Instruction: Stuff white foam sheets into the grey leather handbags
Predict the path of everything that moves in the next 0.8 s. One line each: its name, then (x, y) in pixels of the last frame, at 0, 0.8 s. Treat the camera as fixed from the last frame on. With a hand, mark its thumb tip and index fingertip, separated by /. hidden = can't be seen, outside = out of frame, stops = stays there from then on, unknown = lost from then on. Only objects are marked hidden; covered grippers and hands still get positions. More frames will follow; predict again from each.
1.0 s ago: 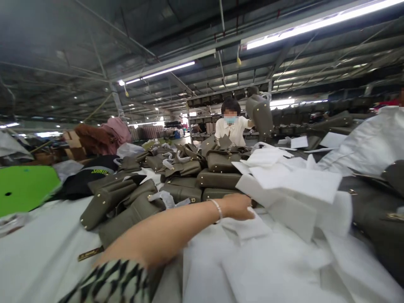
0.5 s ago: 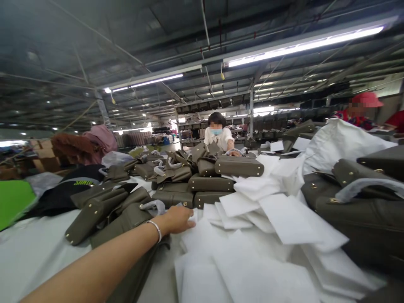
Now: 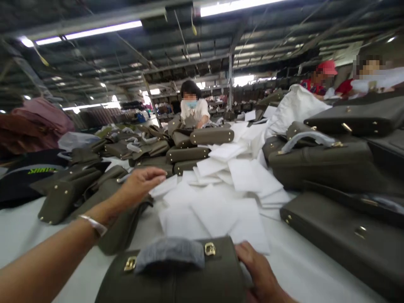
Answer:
grey leather handbag: (172, 276) (176, 294)
left hand: (164, 181)/(165, 179) outside

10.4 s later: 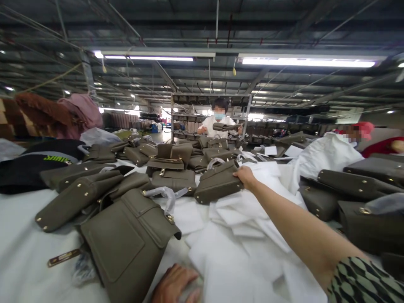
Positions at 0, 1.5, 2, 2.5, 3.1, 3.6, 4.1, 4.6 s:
grey leather handbag: (218, 183) outside outside outside hidden hidden hidden outside

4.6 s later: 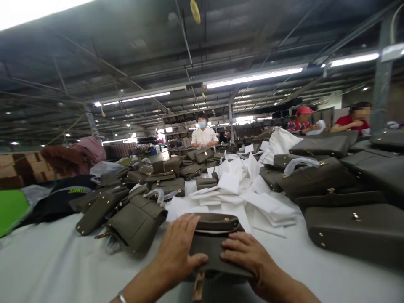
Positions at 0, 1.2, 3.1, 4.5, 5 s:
grey leather handbag: (211, 248) (203, 256) (210, 269) hidden hidden
left hand: (199, 253)/(198, 220) (197, 242)/(204, 241) (189, 221)/(183, 226) unknown
right hand: (234, 268)/(219, 257) (243, 209)/(248, 214) (233, 249)/(238, 247) unknown

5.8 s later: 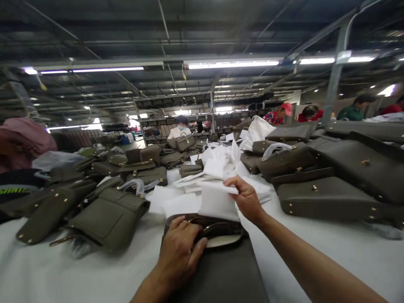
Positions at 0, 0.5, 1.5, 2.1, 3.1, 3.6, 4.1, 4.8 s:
grey leather handbag: (211, 261) (209, 254) (203, 272) (209, 264) (203, 263) (206, 269) (203, 268) (209, 265)
white foam sheet: (219, 200) (219, 184) (204, 230) (227, 193) (204, 229) hidden hidden (203, 236)
left hand: (203, 238)/(205, 233) (198, 239)/(203, 232) (198, 237)/(194, 239) (201, 245)/(198, 242) (186, 246)/(190, 239) (192, 222)/(192, 225) (191, 221)/(192, 222) (188, 219)/(190, 221)
right hand: (228, 193)/(227, 189) (228, 184)/(229, 178) (205, 236)/(196, 208) (231, 185)/(232, 179) (227, 229)/(206, 239) unknown

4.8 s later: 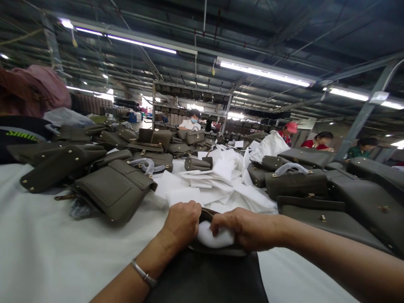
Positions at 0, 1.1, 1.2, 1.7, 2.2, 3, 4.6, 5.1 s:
grey leather handbag: (211, 265) (211, 257) (210, 260) (213, 263) (209, 263) (204, 261) (209, 259) (209, 256)
white foam sheet: (215, 235) (213, 221) (214, 218) (217, 220) (209, 221) (198, 222) (199, 228) (198, 227)
left hand: (197, 214)/(197, 216) (197, 217)/(197, 219) (197, 215)/(198, 218) (196, 215)/(197, 219) (187, 208)/(192, 201) (192, 209)/(193, 209) (186, 214)/(189, 210) (186, 212)/(188, 209)
right hand: (240, 240)/(214, 235) (222, 229)/(216, 214) (222, 229)/(215, 205) (229, 226)/(233, 231) (204, 219)/(220, 222) (205, 239)/(209, 239) (206, 249)/(203, 249) (207, 248)/(200, 249)

